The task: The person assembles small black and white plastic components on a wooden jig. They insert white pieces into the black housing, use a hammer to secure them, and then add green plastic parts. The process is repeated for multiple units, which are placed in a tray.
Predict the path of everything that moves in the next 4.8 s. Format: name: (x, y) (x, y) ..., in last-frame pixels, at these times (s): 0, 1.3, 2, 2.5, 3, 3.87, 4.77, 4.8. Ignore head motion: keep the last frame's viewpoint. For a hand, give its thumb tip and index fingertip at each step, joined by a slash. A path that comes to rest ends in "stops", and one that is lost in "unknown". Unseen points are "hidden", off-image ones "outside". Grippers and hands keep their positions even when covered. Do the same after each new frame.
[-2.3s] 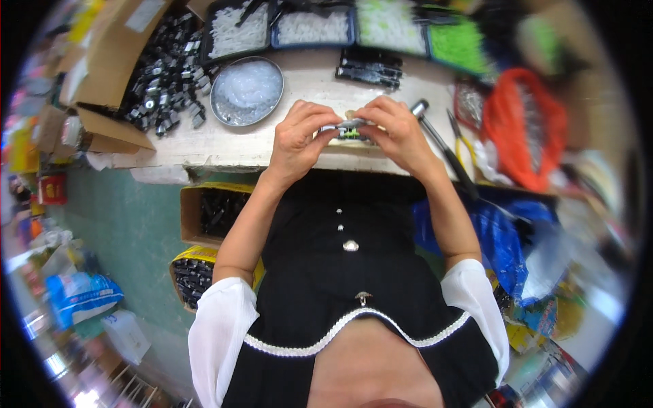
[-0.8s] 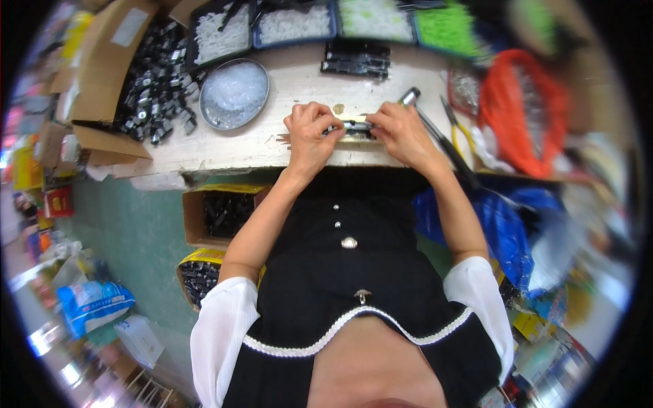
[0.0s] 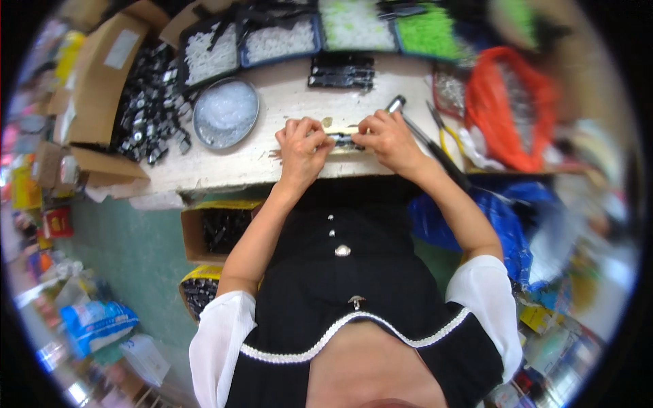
black plastic housing cover: (402, 11) (384, 37) (332, 134) (335, 138) (335, 138) (342, 139) stops
yellow-tipped hammer: (422, 138) (422, 138) (422, 138) (422, 138) (422, 138) (397, 108) (371, 136) (372, 135)
left hand: (328, 144)/(328, 143) (335, 143)/(327, 125) (305, 149)/(311, 130) (307, 151)/(318, 131) (307, 151)/(316, 132) (305, 150)/(325, 138) (305, 143)/(334, 141) (305, 143)/(334, 141)
right hand: (372, 142)/(357, 141) (365, 42)/(371, 36) (374, 101)/(369, 100) (367, 114)/(363, 114) (365, 117)/(362, 121) (390, 120)/(389, 110) (382, 142)/(385, 137) (382, 140)/(386, 136)

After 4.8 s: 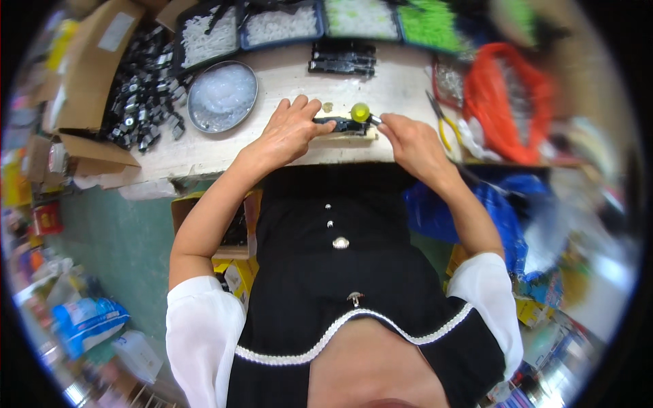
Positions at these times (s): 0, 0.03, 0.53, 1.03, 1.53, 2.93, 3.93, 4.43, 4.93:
black plastic housing: (345, 130) (345, 130) (340, 132) (337, 130) (335, 128) (347, 94) hidden hidden hidden
black plastic housing cover: (341, 124) (340, 125) (338, 127) (334, 125) (332, 123) (345, 91) (344, 81) stops
yellow-tipped hammer: (375, 120) (377, 120) (366, 133) (368, 124) (345, 93) (411, 105) (418, 113) (422, 118) (422, 118)
black plastic housing: hidden hidden hidden hidden hidden hidden outside (325, 113) (329, 125)
small black and silver block: hidden hidden hidden hidden hidden hidden (185, 126) (185, 139) (221, 127)
left hand: (303, 129)/(333, 127) (304, 129)/(333, 127) (311, 127)/(335, 127) (305, 125)/(329, 111) (306, 133)/(315, 87) (330, 98)/(334, 86) (194, 126)/(181, 123) (177, 140)/(178, 132) (221, 125)/(220, 117)
right hand: (383, 129)/(386, 124) (384, 126)/(388, 122) (373, 136)/(382, 136) (373, 130)/(378, 128) (350, 102)/(355, 104) (415, 113)/(416, 105) outside (344, 121)/(323, 108) (318, 141)/(305, 121)

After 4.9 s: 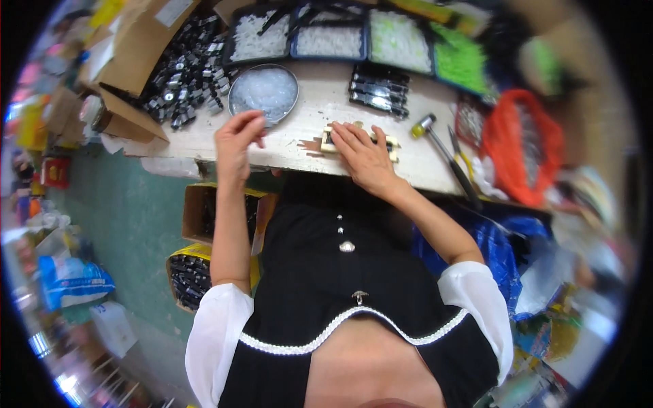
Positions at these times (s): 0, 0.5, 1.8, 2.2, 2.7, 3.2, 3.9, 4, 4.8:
small black and silver block: (259, 122) (343, 138) (336, 138) stops
small white plastic piece: hidden hidden hidden hidden (327, 22) (354, 85) (354, 125) (353, 125) (351, 120)
left hand: (260, 120)/(260, 113) (334, 136)/(333, 132) (335, 48)/(325, 41) (327, 47)/(321, 39) (326, 28)/(323, 23) (347, 83)/(352, 74) (355, 131)/(357, 111) (355, 131)/(357, 110) (348, 123)/(351, 113)
right hand: (344, 155)/(336, 134) (355, 142)/(353, 134) (474, 124)/(473, 119) (475, 122)/(473, 117) (475, 123)/(475, 118) (433, 108)/(432, 108) (362, 116)/(362, 117) (362, 118)/(362, 117) (358, 121)/(360, 117)

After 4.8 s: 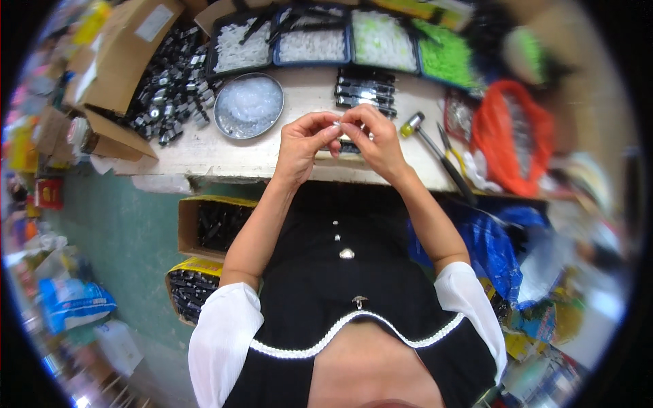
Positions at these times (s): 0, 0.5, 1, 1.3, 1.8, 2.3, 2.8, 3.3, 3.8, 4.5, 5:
small white plastic piece: hidden hidden hidden hidden hidden (376, 45) (374, 125) (366, 130) (358, 134) (349, 141) hidden
small metal spring: hidden hidden hidden hidden hidden hidden (408, 111) (371, 123) hidden hidden hidden
left hand: (336, 128)/(338, 118) (333, 132)/(331, 122) (330, 142)/(331, 132) (336, 146)/(332, 135) (371, 53)/(364, 49) (377, 41)/(377, 40) (368, 123)/(371, 117) (360, 134)/(363, 129) (351, 140)/(355, 133) (334, 144)/(335, 130) (340, 152)/(340, 141)
right hand: (346, 126)/(347, 122) (349, 138)/(351, 135) (341, 144)/(341, 140) (369, 130)/(370, 124) (459, 123)/(457, 117) (466, 120)/(459, 111) (412, 109)/(409, 107) (375, 117)/(372, 118) (356, 125)/(354, 129) (355, 147)/(356, 142) (354, 154)/(352, 146)

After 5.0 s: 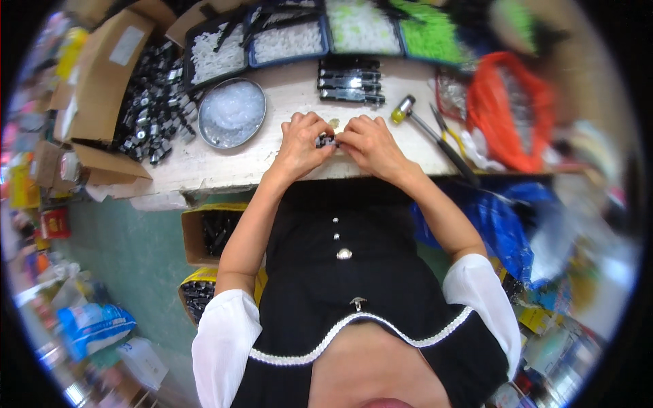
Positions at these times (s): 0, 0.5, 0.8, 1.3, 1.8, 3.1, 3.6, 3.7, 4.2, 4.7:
small green plastic piece: hidden hidden hidden hidden (406, 37) (359, 165) (348, 188) (346, 189) (342, 192) (343, 194)
small metal spring: hidden hidden hidden hidden hidden (370, 162) (356, 181) (352, 183) (344, 185) hidden
left hand: (330, 148)/(328, 137) (393, 82)/(390, 73) (403, 61)/(401, 51) (400, 62)/(403, 52) (404, 41)/(407, 40) (352, 164)/(356, 157) (341, 186)/(346, 180) (338, 189)/(343, 181) (333, 192)/(340, 184) (335, 195)/(339, 189)
right hand: (344, 148)/(340, 140) (443, 107)/(443, 105) (445, 105)/(444, 101) (445, 104)/(444, 100) (447, 106)/(444, 103) (377, 158)/(373, 158) (363, 176)/(360, 177) (358, 177)/(355, 178) (350, 179)/(347, 180) (349, 187)/(344, 190)

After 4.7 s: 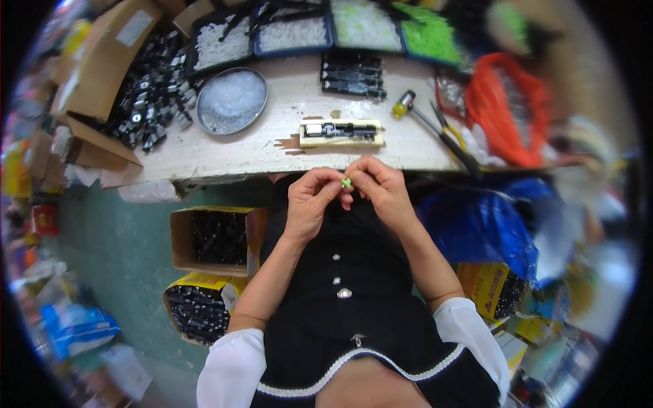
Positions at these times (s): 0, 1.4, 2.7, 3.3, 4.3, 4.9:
small green plastic piece: (347, 183) (351, 173) (341, 130) hidden (338, 132) (338, 132)
small white plastic piece: hidden hidden hidden hidden (232, 43) (207, 48)
left hand: (338, 183)/(342, 177) (345, 178)/(346, 169) (334, 138)/(333, 132) (339, 138)/(340, 132) (234, 49)/(229, 38) (210, 49)/(209, 42)
right hand: (354, 174)/(348, 178) (359, 179)/(362, 175) (350, 130)/(347, 124) (521, 111)/(525, 107) (509, 106)/(512, 96) (510, 113)/(510, 107)

